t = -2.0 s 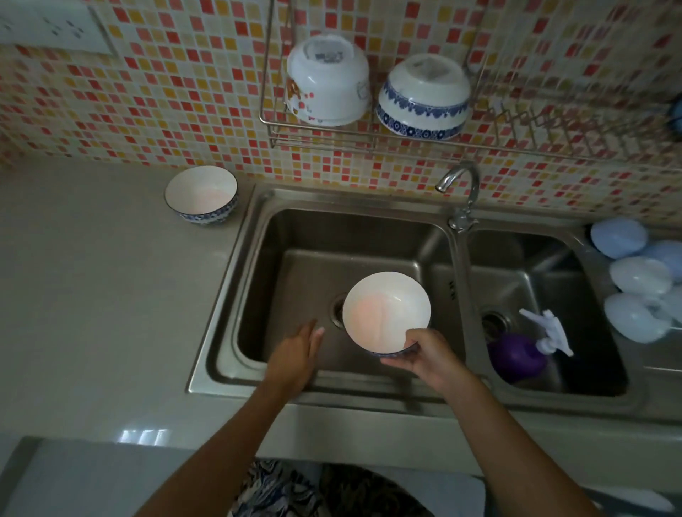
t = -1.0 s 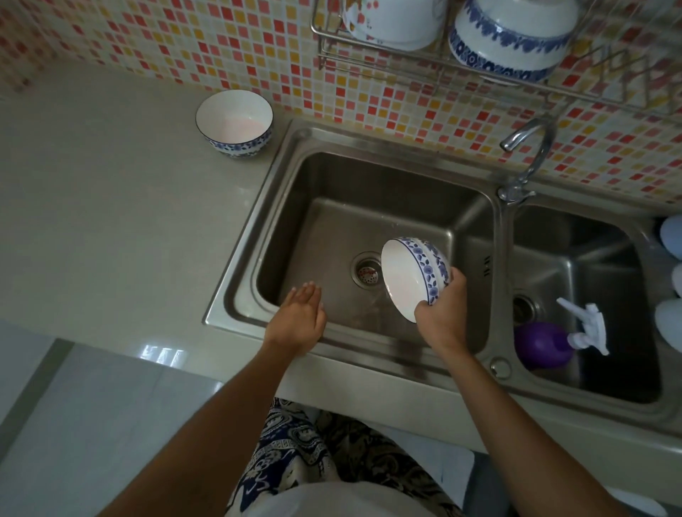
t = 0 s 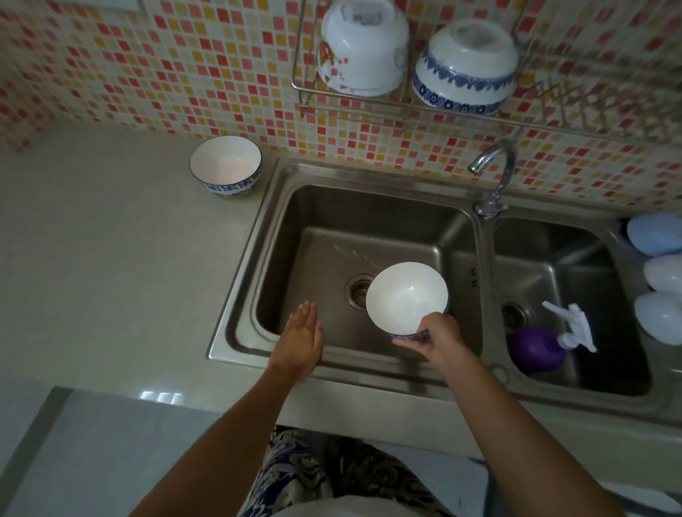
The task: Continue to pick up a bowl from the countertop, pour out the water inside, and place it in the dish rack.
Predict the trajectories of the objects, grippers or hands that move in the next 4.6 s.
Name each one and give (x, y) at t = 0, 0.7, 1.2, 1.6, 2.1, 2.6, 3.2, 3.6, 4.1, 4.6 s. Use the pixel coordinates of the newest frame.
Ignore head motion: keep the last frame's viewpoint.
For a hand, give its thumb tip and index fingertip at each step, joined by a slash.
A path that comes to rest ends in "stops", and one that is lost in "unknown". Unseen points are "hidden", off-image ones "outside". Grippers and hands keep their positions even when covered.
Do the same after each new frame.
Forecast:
white bowl with blue floral pattern: (407, 300) (411, 185) (419, 56) outside outside (379, 6) (374, 44) (379, 41) (363, 43) (363, 43)
left hand: (320, 323)/(313, 301) (363, 155)/(371, 136) (353, 9)/outside outside outside (385, 14)/outside (381, 69)/outside (371, 82)/outside (379, 66)/(379, 10) (372, 89)/(364, 37)
right hand: (419, 334)/(425, 307) (439, 211)/(444, 186) (465, 65)/(466, 49) outside (441, 6)/outside (399, 60)/outside (408, 81)/outside (417, 59)/outside (437, 86)/(487, 52) (436, 89)/(486, 53)

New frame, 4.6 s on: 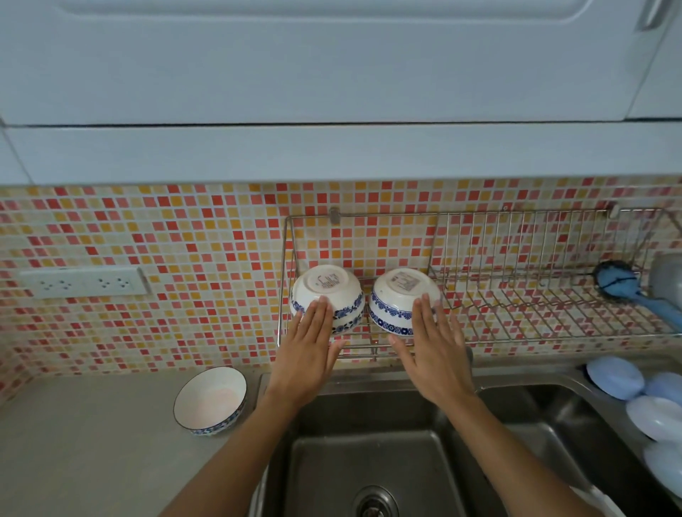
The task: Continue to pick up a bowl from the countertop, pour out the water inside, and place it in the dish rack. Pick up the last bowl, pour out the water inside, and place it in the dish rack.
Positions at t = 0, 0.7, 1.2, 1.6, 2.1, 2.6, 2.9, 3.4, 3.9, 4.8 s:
white bowl with blue floral pattern: (211, 401) (211, 401) (208, 400) (213, 401) (211, 414) (266, 467) (317, 493) (374, 516) (407, 515) outside
left hand: (343, 341)/(328, 304) (213, 385)/(197, 362) (192, 403)/(166, 395) (188, 419)/(172, 411) (181, 419)/(173, 408) (218, 461)/(231, 455) (275, 484)/(285, 473) (336, 507)/(338, 491) outside outside
right hand: (391, 335)/(417, 299) (393, 332)/(412, 311) (240, 434)/(257, 396) (219, 406)/(251, 399) (231, 434)/(235, 430) (287, 486)/(291, 489) (360, 505)/outside outside outside outside

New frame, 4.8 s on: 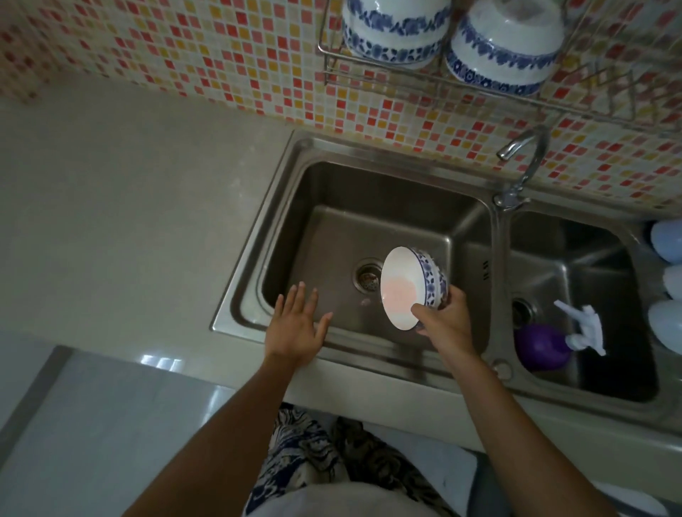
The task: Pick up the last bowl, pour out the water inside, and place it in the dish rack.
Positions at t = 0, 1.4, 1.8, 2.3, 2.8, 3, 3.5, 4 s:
white bowl with blue floral pattern: (412, 288) (471, 200) (571, 46) outside outside (521, 6) (516, 16) (516, 13)
left hand: (328, 312)/(314, 287) (365, 131)/(358, 81) (423, 65)/(412, 3) (428, 57)/outside (427, 55)/outside (426, 58)/outside (427, 62)/(419, 0) (422, 35)/outside
right hand: (410, 310)/(435, 287) (500, 221)/(499, 207) (613, 77)/(601, 71) outside (516, 55)/outside (507, 68)/outside (499, 75)/outside (480, 58)/outside

